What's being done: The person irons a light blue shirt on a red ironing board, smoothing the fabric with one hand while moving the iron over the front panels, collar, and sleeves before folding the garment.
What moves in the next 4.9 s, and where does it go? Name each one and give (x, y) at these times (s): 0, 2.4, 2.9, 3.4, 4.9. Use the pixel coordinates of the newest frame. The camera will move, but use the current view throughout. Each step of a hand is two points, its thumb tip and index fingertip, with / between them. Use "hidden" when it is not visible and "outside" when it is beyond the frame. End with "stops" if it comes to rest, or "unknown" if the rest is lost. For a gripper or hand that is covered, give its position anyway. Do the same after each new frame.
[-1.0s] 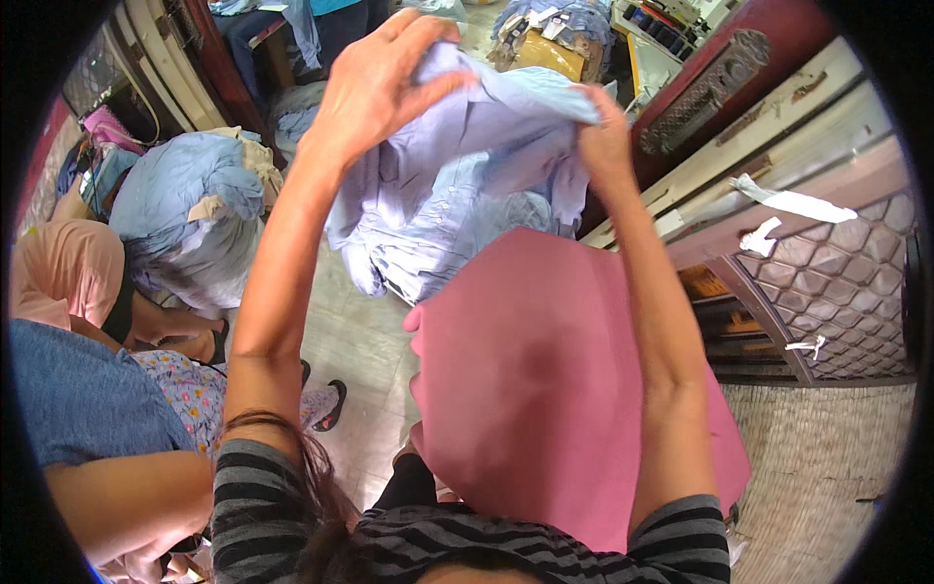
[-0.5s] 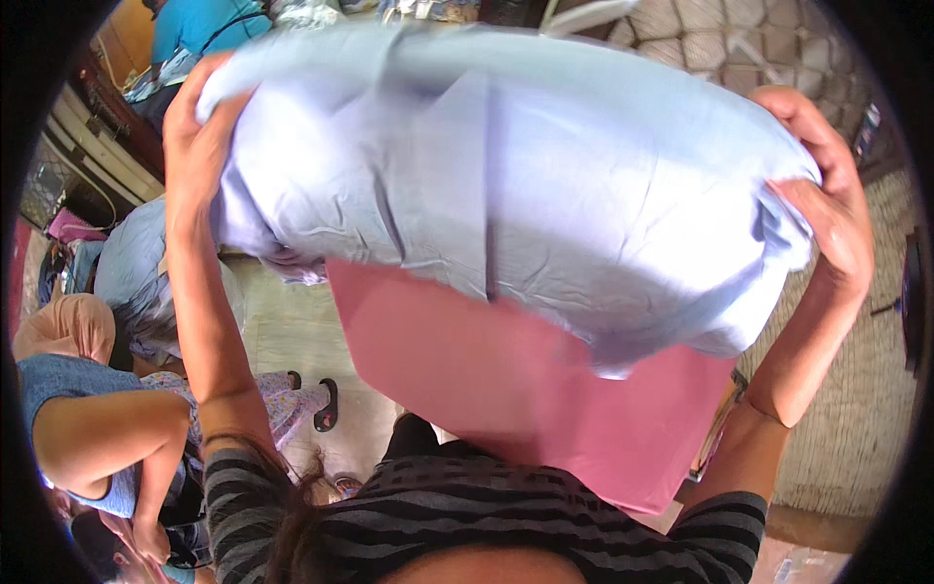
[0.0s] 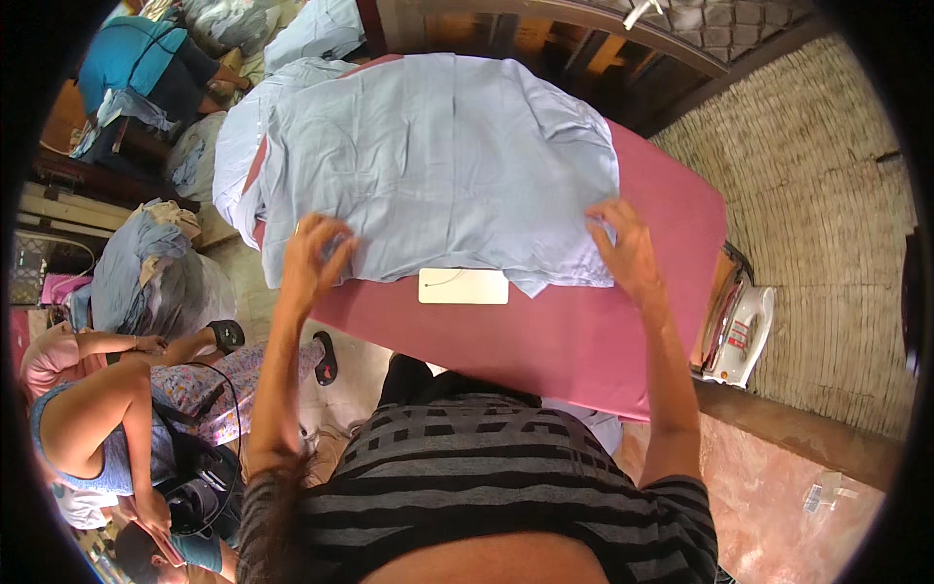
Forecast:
light blue shirt: (445, 175) (237, 63) (332, 133) (489, 175) (400, 165)

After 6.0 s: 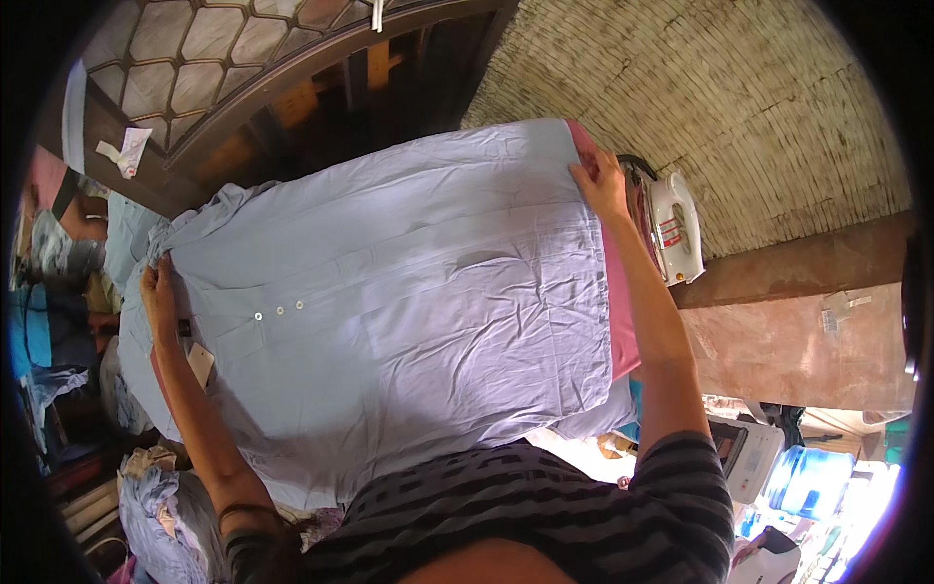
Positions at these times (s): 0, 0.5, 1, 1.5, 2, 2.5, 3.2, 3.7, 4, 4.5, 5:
white electric iron: (673, 229) (673, 229) (673, 229) (673, 229) (673, 229) (673, 229) (665, 231) (628, 272) (607, 219) (600, 217) (587, 231)
left hand: (164, 255)/(167, 276) (333, 294)/(315, 257) (340, 290)/(305, 253) (324, 268)/(306, 265) (474, 267)/(470, 257) (534, 245)/(515, 246) (566, 239)/(565, 203) (554, 228)/(553, 193) (499, 234)/(494, 196) (496, 234)/(490, 196) (459, 225)/(460, 206)
right hand: (572, 168)/(575, 152) (584, 202)/(594, 196) (594, 215)/(598, 214) (575, 214)/(585, 212) (580, 214)/(578, 206) (575, 234)/(577, 206) (675, 201)/(673, 213) (642, 240)/(647, 238) (607, 180)/(615, 183) (597, 180)/(605, 180) (582, 216)/(591, 202)

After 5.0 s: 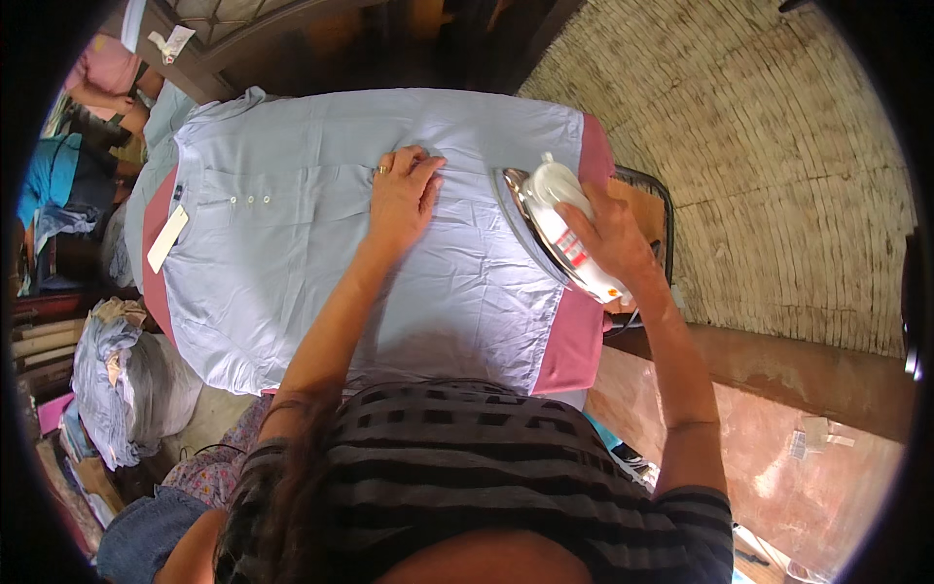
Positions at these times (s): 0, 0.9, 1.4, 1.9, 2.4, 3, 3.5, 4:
white electric iron: (565, 231) (522, 187) (518, 174) (511, 168) (506, 231) (494, 211) (486, 229) (478, 217)
left hand: (440, 181)/(446, 163) (425, 165)/(427, 162) (392, 164)/(394, 151) (413, 208)/(415, 195) (420, 212)/(419, 204) (397, 189)/(401, 159) (394, 189)/(401, 156) (441, 187)/(455, 162)
right hand: (560, 211)/(580, 203) (526, 195)/(546, 166) (517, 175)/(529, 150) (494, 156)/(508, 138) (492, 181)/(521, 183) (515, 162)/(515, 195) (531, 183)/(516, 208) (522, 198)/(515, 196)

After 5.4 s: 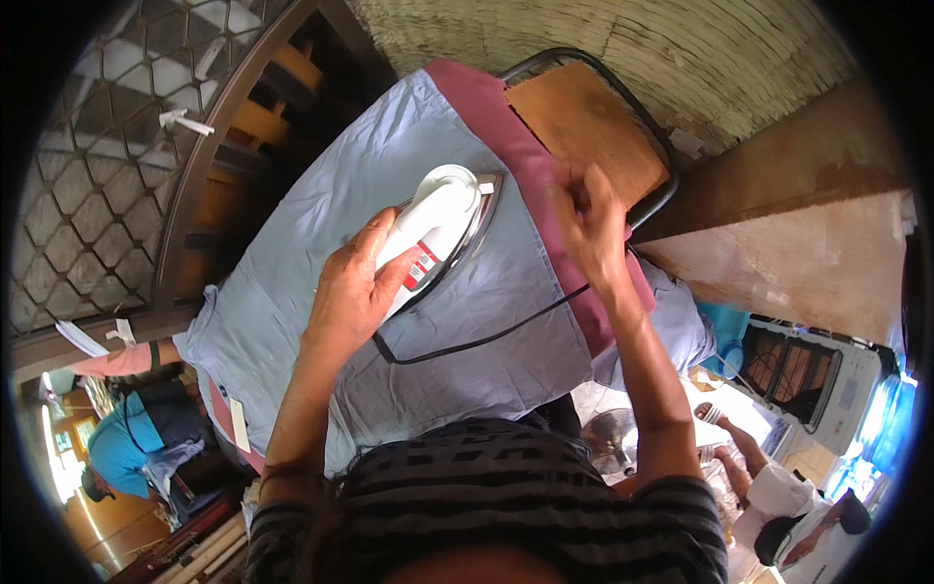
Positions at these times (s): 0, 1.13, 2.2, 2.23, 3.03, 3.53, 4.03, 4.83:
light blue shirt: (387, 292) (387, 292) (385, 307) (383, 307) (358, 331) (350, 334) (353, 333) (317, 378)
white electric iron: (426, 241) (442, 214) (388, 221) (378, 225) (260, 321) (265, 305) (348, 217) (265, 311)
left hand: (411, 253)/(396, 214) (350, 316)/(314, 294) (228, 360)/(232, 369) (228, 360)/(232, 369) (234, 360)/(228, 366) (233, 358)/(225, 363) (229, 362)/(224, 366) (245, 381)/(233, 386)
right hand: (549, 198)/(550, 181) (423, 202)/(443, 174) (383, 215)/(387, 181) (377, 217)/(377, 184) (243, 329)/(248, 297) (249, 317)/(257, 283) (343, 217)/(342, 187) (241, 322)/(249, 288)

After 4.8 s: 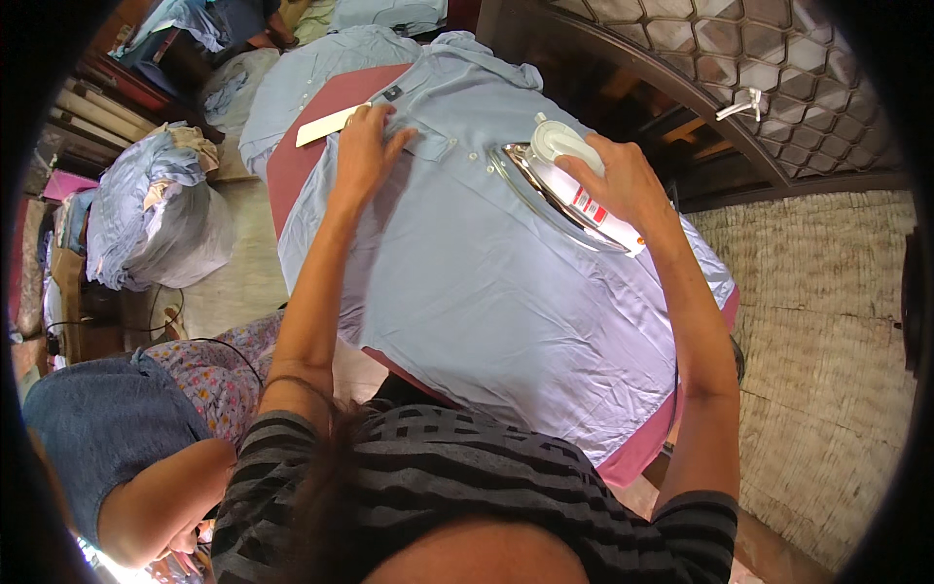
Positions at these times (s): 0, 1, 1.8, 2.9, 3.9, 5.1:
light blue shirt: (496, 255) (484, 244) (510, 257) (514, 265) (504, 253) (504, 253)
white electric iron: (569, 187) (545, 211) (616, 224) (776, 353) (661, 317) (623, 320)
left hand: (411, 126)/(394, 107) (420, 128)/(406, 126) (406, 121)/(391, 121) (380, 111)/(373, 112) (506, 226)/(519, 216) (510, 225)/(516, 221)
right hand: (561, 161)/(580, 157) (541, 208)/(568, 197) (616, 210)/(630, 194) (803, 339)/(799, 339) (664, 311)/(676, 305) (626, 317)/(638, 309)

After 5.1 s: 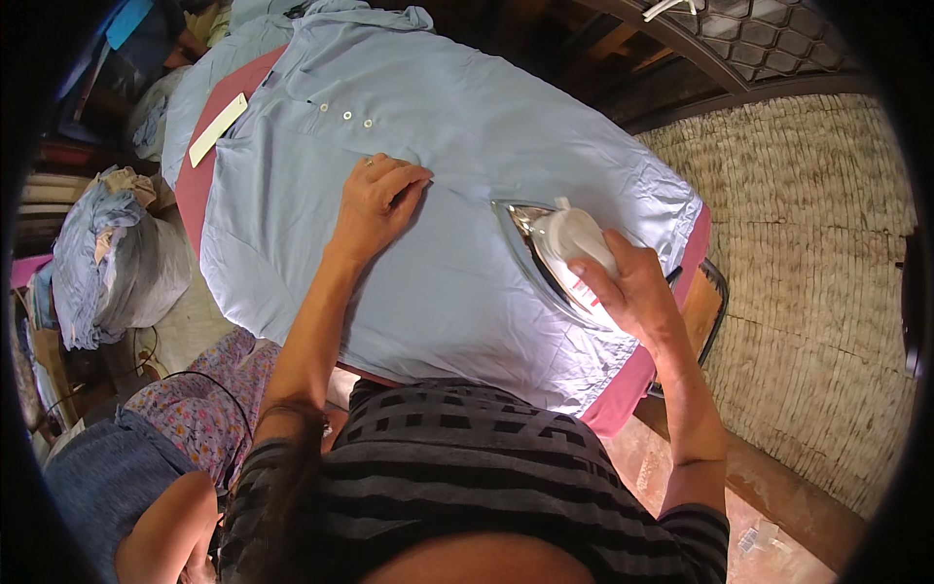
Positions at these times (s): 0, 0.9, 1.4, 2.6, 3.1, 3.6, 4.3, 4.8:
white electric iron: (569, 263) (569, 268) (539, 248) (436, 157) (569, 237) (558, 227) (506, 185) (559, 291)
left hand: (421, 179)/(425, 174) (306, 104)/(290, 100) (300, 92)/(287, 96) (303, 91)/(292, 97) (291, 87)/(279, 92) (340, 93)/(334, 78) (420, 115)/(410, 109) (436, 122)/(437, 104)
right hand: (570, 259)/(587, 247) (569, 258)/(586, 249) (537, 243)/(561, 237) (416, 142)/(451, 147) (566, 231)/(580, 219) (551, 185)/(563, 197) (519, 133)/(523, 167) (585, 265)/(576, 290)

